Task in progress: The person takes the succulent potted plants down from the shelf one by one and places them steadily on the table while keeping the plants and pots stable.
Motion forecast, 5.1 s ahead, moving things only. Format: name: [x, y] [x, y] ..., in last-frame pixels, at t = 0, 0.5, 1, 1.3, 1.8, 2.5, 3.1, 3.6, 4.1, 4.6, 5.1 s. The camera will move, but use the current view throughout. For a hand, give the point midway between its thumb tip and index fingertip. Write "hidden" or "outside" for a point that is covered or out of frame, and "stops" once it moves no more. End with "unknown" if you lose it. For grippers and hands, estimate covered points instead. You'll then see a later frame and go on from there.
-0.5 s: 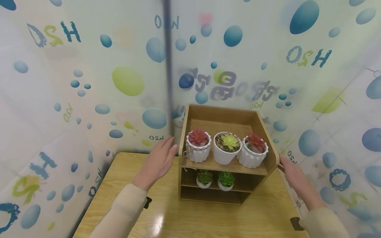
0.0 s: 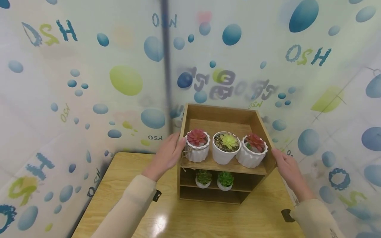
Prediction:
wooden shelf unit: [221, 152] [221, 153] [221, 153] [221, 154] [221, 153] [221, 153] [213, 154] [208, 155] [205, 154] [202, 154] [199, 153]
red succulent in ribbed white pot: [197, 145] [197, 145] [197, 145] [197, 145] [197, 145] [197, 145] [187, 147] [182, 148] [178, 147] [174, 146] [173, 145]
light green succulent in smooth white pot: [225, 147] [225, 147] [225, 147] [225, 147] [225, 147] [225, 147] [216, 150] [211, 150] [207, 149] [203, 148] [200, 147]
left hand: [182, 135] [181, 134] [180, 134] [181, 135] [180, 134] [180, 135] [170, 137] [165, 138] [159, 137] [154, 137] [153, 135]
right hand: [270, 150] [268, 152] [268, 154] [268, 152] [268, 151] [267, 154] [263, 160] [258, 159] [250, 155] [246, 152] [245, 154]

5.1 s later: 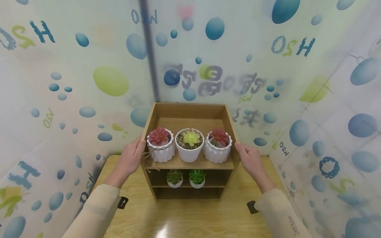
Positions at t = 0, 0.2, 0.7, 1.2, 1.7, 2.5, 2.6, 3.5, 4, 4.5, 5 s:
left hand: [140, 135] [141, 135] [141, 136] [142, 135] [143, 131] [162, 135] [163, 136] [164, 139] [164, 140] [165, 141] [164, 143]

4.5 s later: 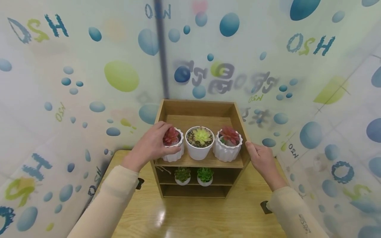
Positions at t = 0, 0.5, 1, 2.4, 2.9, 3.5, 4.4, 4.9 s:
red succulent in ribbed white pot: [172, 144] [171, 147] [170, 151] [168, 162] [167, 166] [164, 170] [163, 179] [165, 183]
left hand: [174, 139] [174, 141] [173, 144] [170, 155] [168, 159] [166, 164] [166, 174] [168, 179]

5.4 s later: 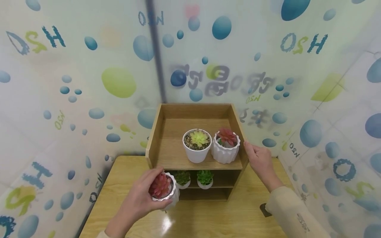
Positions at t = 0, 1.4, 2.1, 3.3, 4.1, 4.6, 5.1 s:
red succulent in ribbed white pot: [163, 190] [164, 199] [164, 204] [166, 208] [169, 209] stops
left hand: [166, 186] [167, 195] [166, 201] [166, 204] [168, 206] stops

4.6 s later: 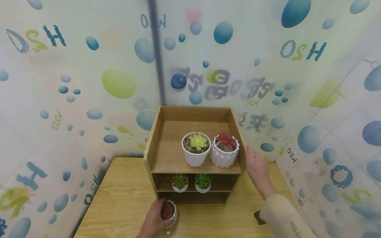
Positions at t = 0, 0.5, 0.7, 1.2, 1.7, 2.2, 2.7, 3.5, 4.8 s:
left hand: [167, 211] [167, 211] [167, 211] [167, 211] [167, 209] [173, 203] [177, 192] [183, 163] [193, 144]

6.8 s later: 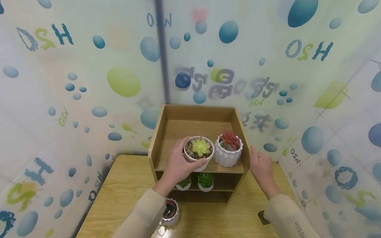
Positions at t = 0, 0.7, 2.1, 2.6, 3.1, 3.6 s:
light green succulent in smooth white pot: [198, 153] [197, 157] [199, 168] [199, 172] [198, 175] [197, 177]
left hand: [197, 148] [196, 154] [198, 167] [197, 171] [196, 174] [195, 176]

